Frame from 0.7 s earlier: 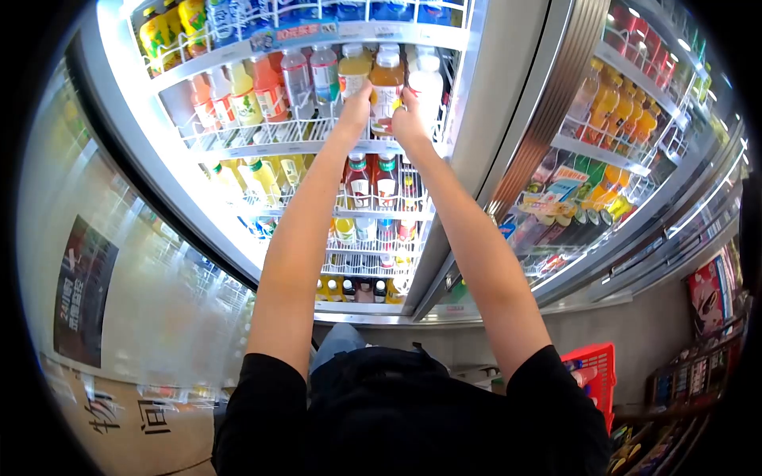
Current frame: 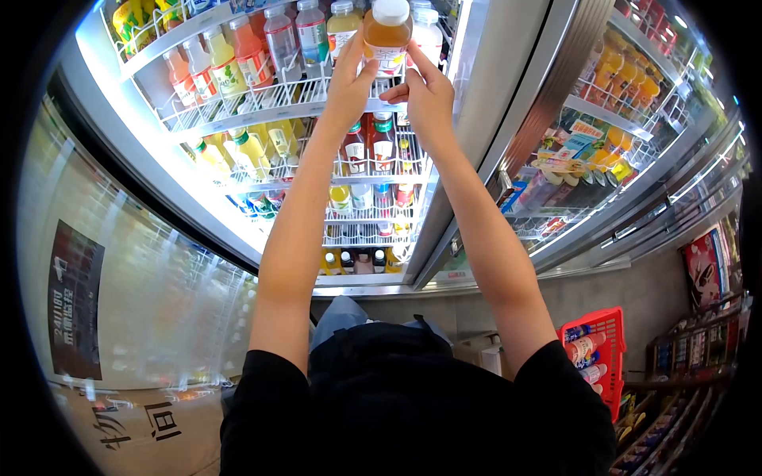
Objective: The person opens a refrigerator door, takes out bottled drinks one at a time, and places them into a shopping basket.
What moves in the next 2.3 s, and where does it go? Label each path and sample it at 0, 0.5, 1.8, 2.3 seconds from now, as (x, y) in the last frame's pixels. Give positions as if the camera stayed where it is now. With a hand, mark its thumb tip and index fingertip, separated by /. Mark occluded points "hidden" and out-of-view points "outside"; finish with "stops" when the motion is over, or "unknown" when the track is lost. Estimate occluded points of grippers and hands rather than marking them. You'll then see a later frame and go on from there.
amber tea bottle with white cap and white-yellow label: (387, 43) (387, 84) (578, 378) (615, 397)
left hand: (376, 58)/(365, 27) (389, 105)/(360, 68) (572, 388)/(573, 358) (613, 406)/(614, 386)
right hand: (412, 74)/(405, 45) (417, 126)/(421, 75) (574, 406)/(587, 377) (604, 417)/(615, 399)

